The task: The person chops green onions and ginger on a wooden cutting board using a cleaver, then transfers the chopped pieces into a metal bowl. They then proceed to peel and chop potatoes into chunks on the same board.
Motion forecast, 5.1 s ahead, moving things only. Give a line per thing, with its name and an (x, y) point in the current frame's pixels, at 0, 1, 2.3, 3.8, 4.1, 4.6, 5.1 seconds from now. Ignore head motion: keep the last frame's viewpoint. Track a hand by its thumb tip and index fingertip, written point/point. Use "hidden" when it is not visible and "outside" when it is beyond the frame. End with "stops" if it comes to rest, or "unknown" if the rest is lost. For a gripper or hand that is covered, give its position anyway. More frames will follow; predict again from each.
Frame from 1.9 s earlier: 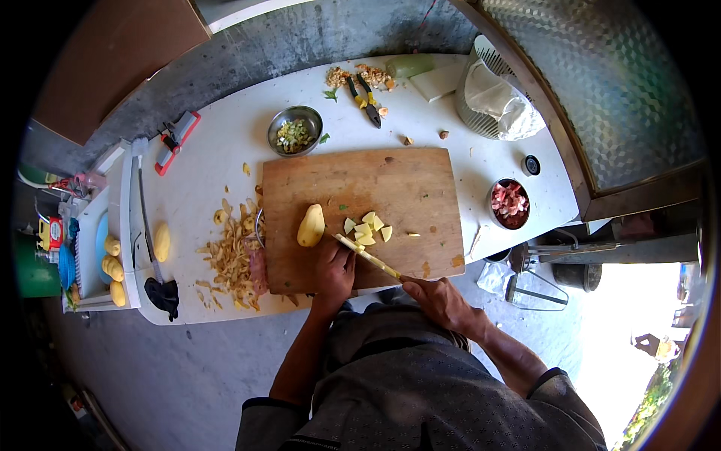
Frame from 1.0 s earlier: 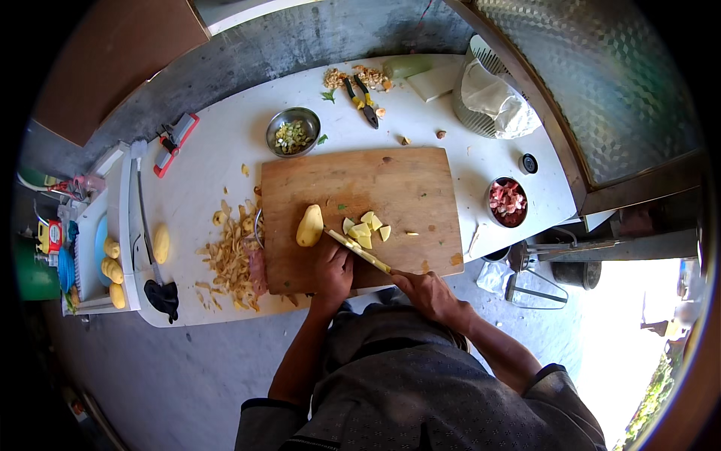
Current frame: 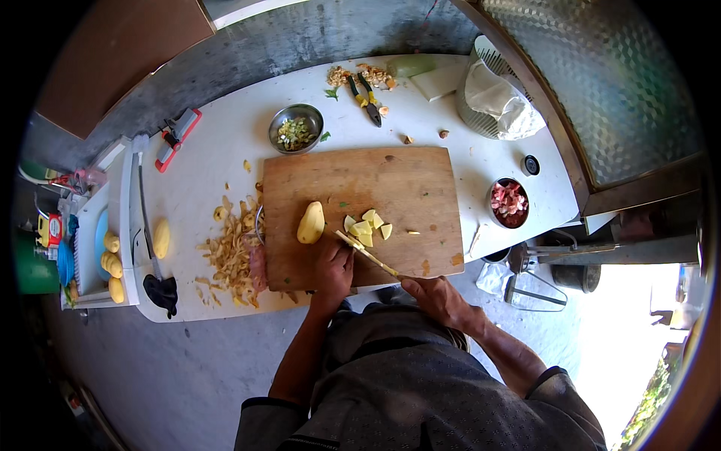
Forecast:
steel cleaver: (371, 256) (364, 252) (368, 257) (417, 246) (420, 249) stops
peeled potato half: (311, 223) (311, 223) (312, 220) (325, 219) stops
pile of potato chunks: (367, 227) (367, 227) (367, 227) (407, 217) (413, 217) (406, 202) (379, 205)
left hand: (352, 254)/(353, 247) (348, 254)/(351, 246) (313, 231)/(298, 216) (388, 215)/(396, 211) (396, 217)/(400, 211) (380, 215)/(387, 212) (327, 200)/(320, 181)
right hand: (407, 281)/(403, 276) (401, 279)/(400, 278) (405, 280)/(402, 274) (408, 275)/(420, 271) (412, 280)/(425, 275) (421, 283)/(432, 276) (436, 304)/(444, 292)

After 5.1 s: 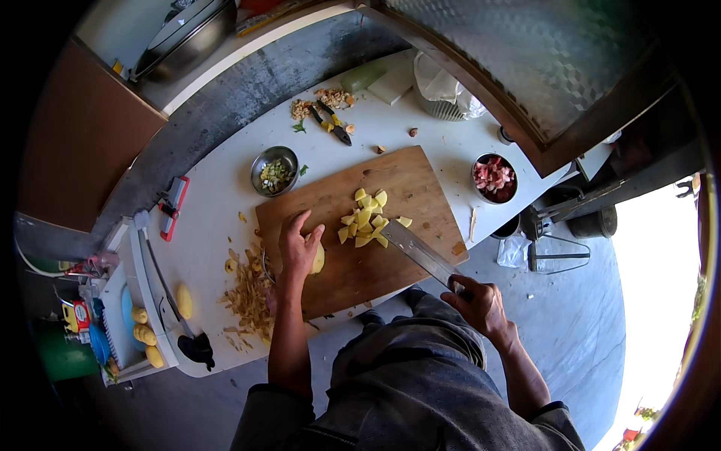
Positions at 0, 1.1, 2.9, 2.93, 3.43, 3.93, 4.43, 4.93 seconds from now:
steel cleaver: (421, 254) (350, 264) (343, 267) (343, 267) (355, 276) (381, 242) (396, 252) (378, 262)
peeled potato half: (317, 258) (335, 266) (338, 262) (338, 262) (345, 258) (339, 262) (348, 249) (345, 256)
left hand: (325, 226)/(313, 211) (345, 274)/(324, 255) (333, 272)/(307, 249) (330, 272)/(305, 247) (330, 276)/(333, 267) (332, 271)/(297, 260) (351, 260)/(334, 231) (350, 269)/(335, 249)
right hand: (449, 297)/(455, 283) (386, 287)/(387, 284) (377, 290)/(382, 289) (377, 290)/(382, 290) (376, 296)/(385, 288) (412, 280)/(411, 268) (421, 282)/(421, 272) (412, 291)/(416, 289)

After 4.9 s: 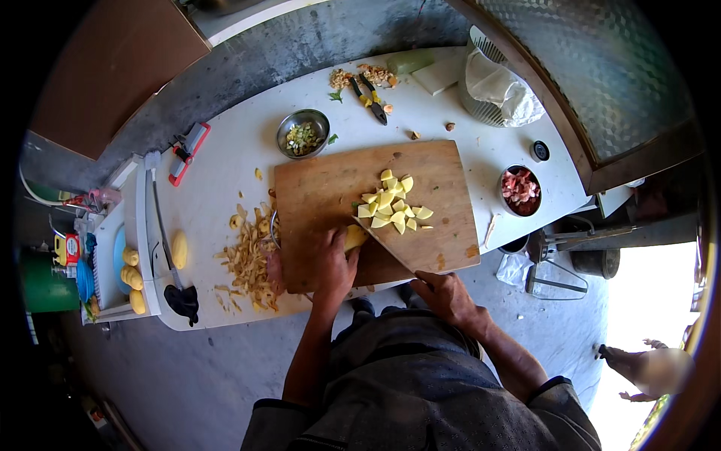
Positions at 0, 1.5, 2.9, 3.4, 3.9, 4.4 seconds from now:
steel cleaver: (386, 248) (371, 242) (368, 242) (365, 246) (376, 261) (360, 249)
left hand: (356, 251)/(344, 227) (356, 250)/(359, 244) (354, 250)/(355, 244) (354, 250)/(355, 241) (350, 257)/(348, 252) (349, 249)/(349, 239)
right hand: (416, 285)/(420, 284) (405, 269)/(404, 268) (402, 270)/(401, 270) (400, 274)/(401, 274) (407, 287)/(406, 284) (390, 278)/(392, 279)

